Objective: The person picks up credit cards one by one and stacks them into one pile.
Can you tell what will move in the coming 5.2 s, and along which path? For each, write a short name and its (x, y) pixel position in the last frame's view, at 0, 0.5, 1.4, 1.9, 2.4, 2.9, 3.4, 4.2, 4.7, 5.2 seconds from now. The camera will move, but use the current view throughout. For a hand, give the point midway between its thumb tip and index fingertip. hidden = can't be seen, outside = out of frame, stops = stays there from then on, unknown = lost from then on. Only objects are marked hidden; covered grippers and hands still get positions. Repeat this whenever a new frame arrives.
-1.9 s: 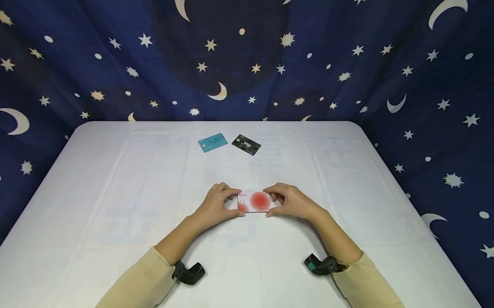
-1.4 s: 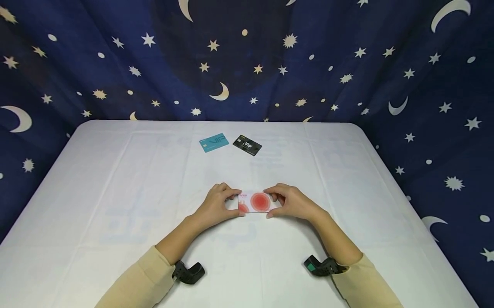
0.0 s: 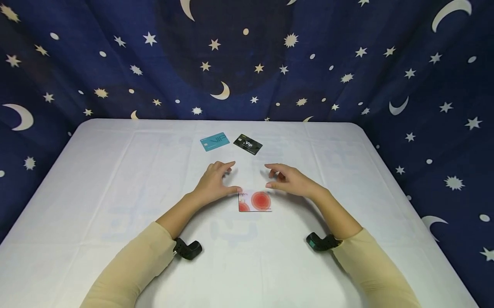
left hand: (246, 176) (246, 164) (249, 148) stops
right hand: (274, 176) (272, 161) (264, 151) (265, 150) (265, 149) (264, 152) stops

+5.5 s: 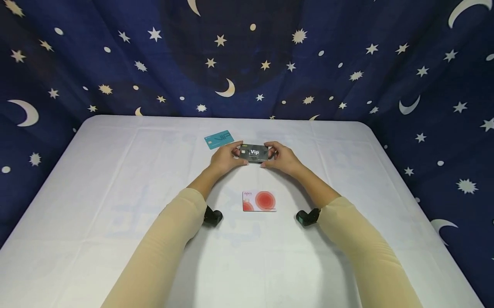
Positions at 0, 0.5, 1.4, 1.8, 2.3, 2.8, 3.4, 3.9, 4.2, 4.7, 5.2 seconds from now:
black VIP card: (254, 153) (255, 155) (257, 162) (258, 168) (260, 176) (262, 189) (261, 193) (259, 197) stops
left hand: (254, 151) (254, 154) (254, 162) (255, 169) (256, 179) (258, 193) (257, 197) (256, 201) stops
right hand: (271, 155) (271, 156) (274, 166) (278, 172) (281, 181) (283, 194) (280, 198) (278, 202) stops

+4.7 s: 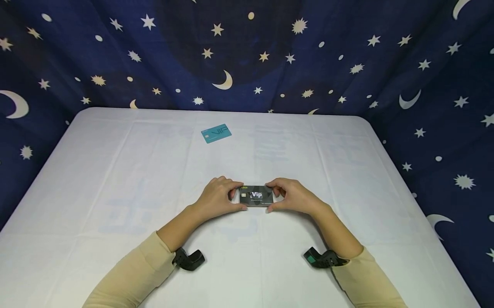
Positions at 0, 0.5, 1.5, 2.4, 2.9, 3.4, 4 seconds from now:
left hand: (253, 197) (252, 197) (251, 193) (238, 161) (226, 148) (215, 137) (213, 134)
right hand: (275, 200) (275, 199) (275, 196) (277, 165) (268, 152) (255, 142) (236, 133)

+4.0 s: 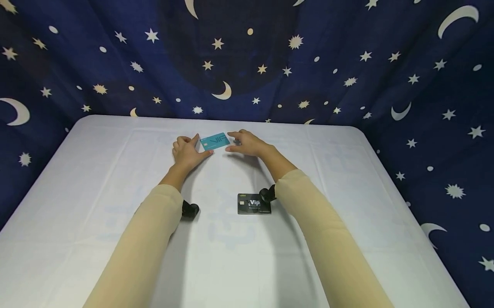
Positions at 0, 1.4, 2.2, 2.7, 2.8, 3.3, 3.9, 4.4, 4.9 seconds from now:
teal VIP card: (215, 141) (222, 148) (223, 150) (225, 153) (225, 153) (225, 153) (227, 154) (233, 150) (239, 157)
left hand: (212, 142) (218, 148) (219, 149) (221, 152) (221, 151) (221, 151) (227, 153) (232, 150) (236, 158)
right hand: (234, 141) (239, 151) (241, 148) (243, 152) (243, 152) (243, 152) (245, 154) (251, 151) (258, 158)

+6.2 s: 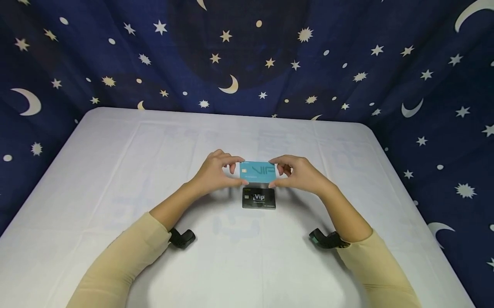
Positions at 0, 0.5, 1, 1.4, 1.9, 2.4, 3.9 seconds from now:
teal VIP card: (258, 172) (262, 184) (262, 192) (261, 193) (260, 194) stops
left hand: (252, 175) (257, 186) (257, 194) (257, 196) (257, 197) stops
right hand: (278, 176) (283, 188) (282, 197) (281, 198) (280, 199) stops

